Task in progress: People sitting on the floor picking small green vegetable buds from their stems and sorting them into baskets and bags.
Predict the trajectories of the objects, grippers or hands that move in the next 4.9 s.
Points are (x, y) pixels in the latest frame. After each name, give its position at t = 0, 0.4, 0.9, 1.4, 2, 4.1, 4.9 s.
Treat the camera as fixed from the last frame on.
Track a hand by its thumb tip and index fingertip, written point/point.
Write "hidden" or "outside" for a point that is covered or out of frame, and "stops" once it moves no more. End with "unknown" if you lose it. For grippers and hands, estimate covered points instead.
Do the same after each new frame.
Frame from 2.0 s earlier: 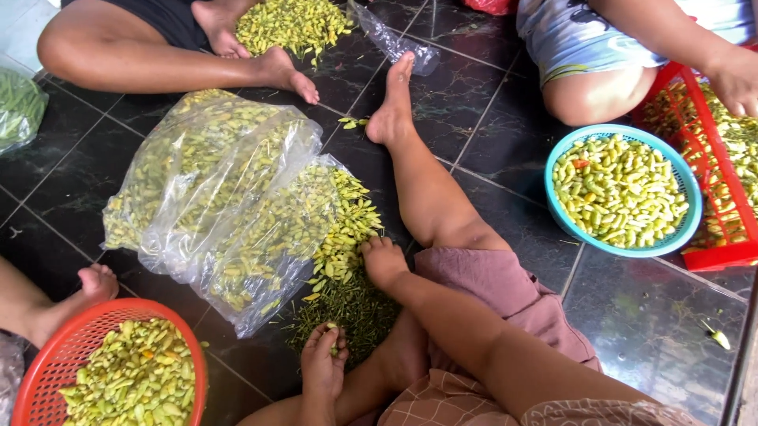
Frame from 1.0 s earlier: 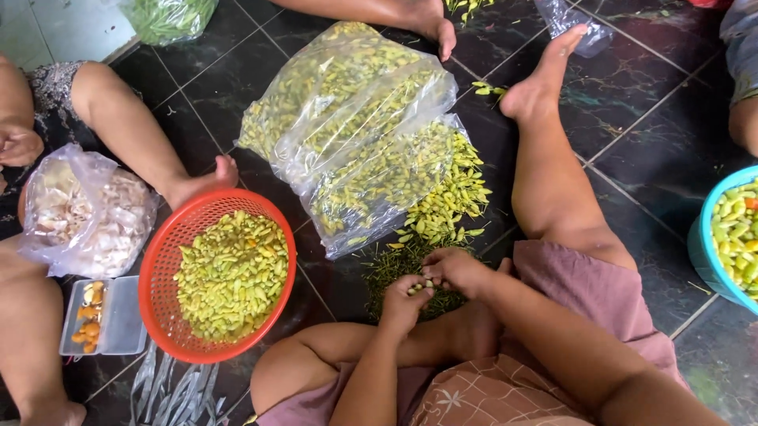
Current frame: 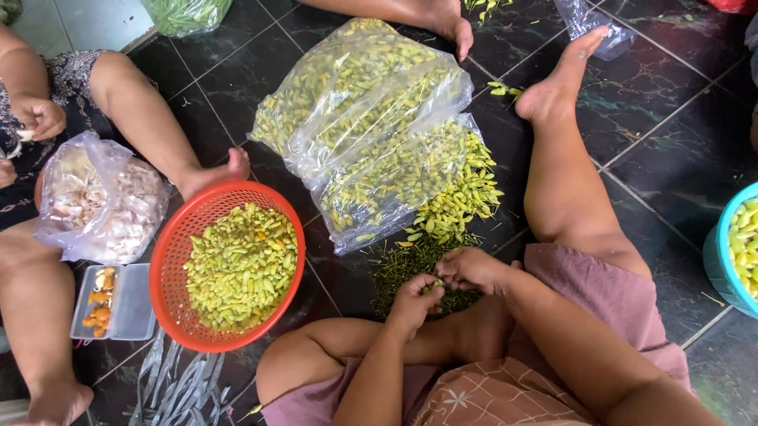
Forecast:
handful of small green chilies: (432, 285) (418, 293) (420, 282) (431, 298) (414, 286) hidden hidden
left hand: (442, 288)/(442, 284) (416, 275)/(424, 272) (436, 281)/(430, 275) (439, 284)/(442, 283) (417, 270)/(420, 273) (362, 254)/(369, 255) (412, 259)/(403, 257)
right hand: (440, 267)/(442, 273) (464, 247)/(460, 241) (438, 264)/(439, 263) (448, 241)/(442, 236) (434, 273)/(431, 270) (414, 242)/(415, 239) (413, 246)/(413, 245)

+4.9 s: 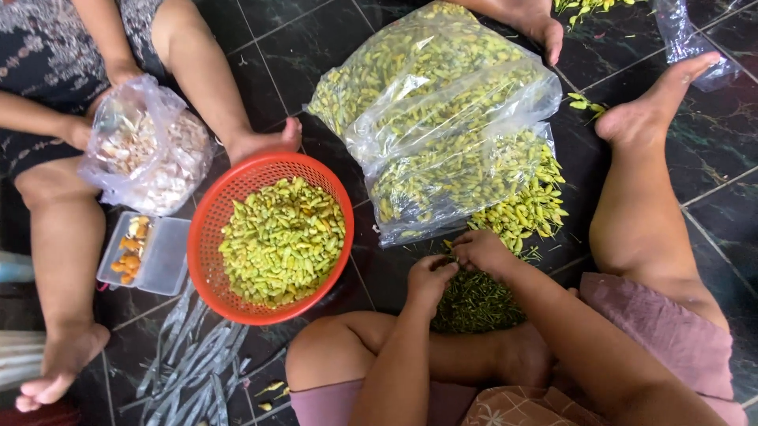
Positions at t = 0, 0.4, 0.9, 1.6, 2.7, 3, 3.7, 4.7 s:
handful of small green chilies: hidden hidden hidden hidden hidden (486, 282) (474, 296) (454, 262)
left hand: (454, 263)/(441, 259) (461, 278)/(456, 277) (449, 274)/(443, 266) (445, 256)/(446, 260) (465, 264)/(466, 266) (487, 290)/(482, 284) (479, 284)/(476, 283) (464, 262)/(460, 258)
right hand: (456, 250)/(455, 248) (464, 267)/(464, 268) (462, 249)/(466, 242) (454, 260)/(455, 263) (511, 256)/(508, 241) (494, 275)/(489, 275) (487, 253)/(496, 250) (487, 256)/(483, 264)

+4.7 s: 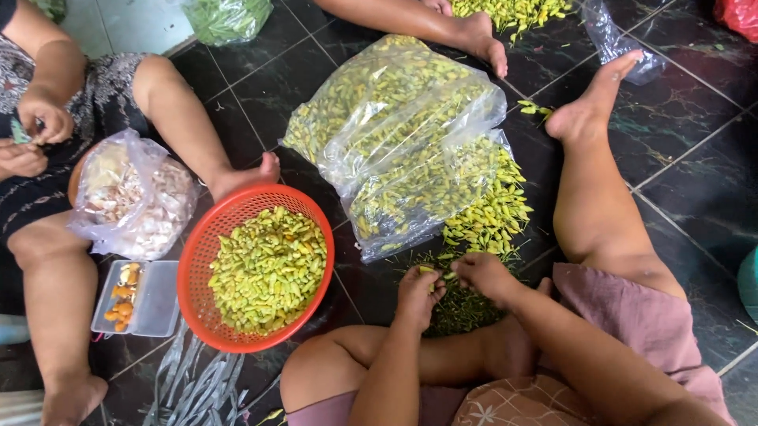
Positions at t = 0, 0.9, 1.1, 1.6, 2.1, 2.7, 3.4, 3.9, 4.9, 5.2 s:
handful of small green chilies: (428, 273) (436, 287) (370, 261) hidden hidden hidden hidden hidden hidden hidden
left hand: (437, 272)/(433, 269) (446, 295)/(441, 287) (389, 267)/(387, 263) (369, 253)/(356, 244) (430, 273)/(418, 264) (423, 271)/(423, 271) (428, 269)/(426, 273) (426, 271)/(426, 269) (420, 259)/(420, 260) (415, 268)/(414, 265)
right hand: (457, 264)/(455, 272) (461, 294)/(451, 294) (462, 295)/(454, 293) (455, 258)/(459, 255) (452, 263)/(454, 259) (443, 292)/(436, 294) (446, 261)/(454, 260) (443, 274)/(448, 283) (442, 268)/(444, 274) (443, 248)/(446, 243)

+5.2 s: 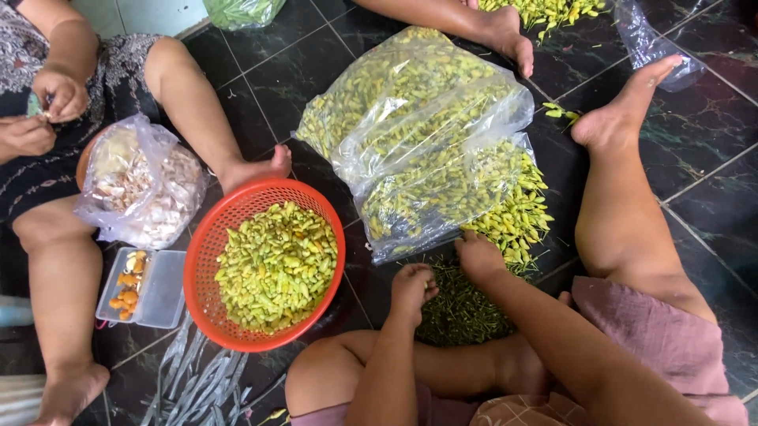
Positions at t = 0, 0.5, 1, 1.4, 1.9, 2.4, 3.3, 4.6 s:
handful of small green chilies: (429, 284) (426, 280) (424, 276) (421, 272) (425, 275) (449, 284) (435, 265) (439, 290)
left hand: (429, 273)/(427, 269) (442, 290)/(439, 287) (430, 270)/(426, 273) (431, 267)/(428, 267) (440, 274)/(430, 269) (452, 287)/(452, 280) (438, 271)/(439, 254) (441, 272)/(443, 277)
right hand: (458, 253)/(460, 248) (440, 270)/(444, 275) (454, 265)/(456, 264) (457, 263)/(462, 266) (450, 250)/(452, 251) (459, 268)/(455, 274) (459, 262)/(459, 263) (486, 256)/(494, 253)

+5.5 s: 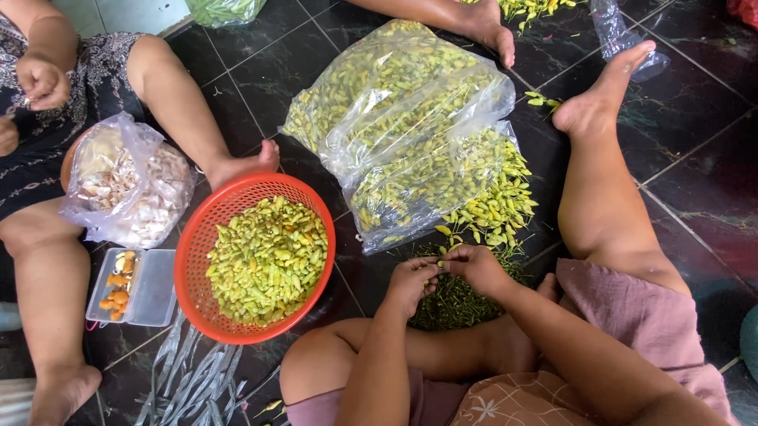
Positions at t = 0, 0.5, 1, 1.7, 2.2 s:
handful of small green chilies: (434, 271) (430, 272) (431, 272) (423, 279) (418, 267)
left hand: (436, 266)/(436, 264) (435, 262)/(435, 260) (446, 272)/(441, 265) (426, 262)/(424, 264) (413, 250)/(418, 250)
right hand: (445, 266)/(444, 263) (444, 265)/(445, 265) (445, 262)/(447, 264) (433, 272)/(435, 276) (446, 239)/(449, 233)

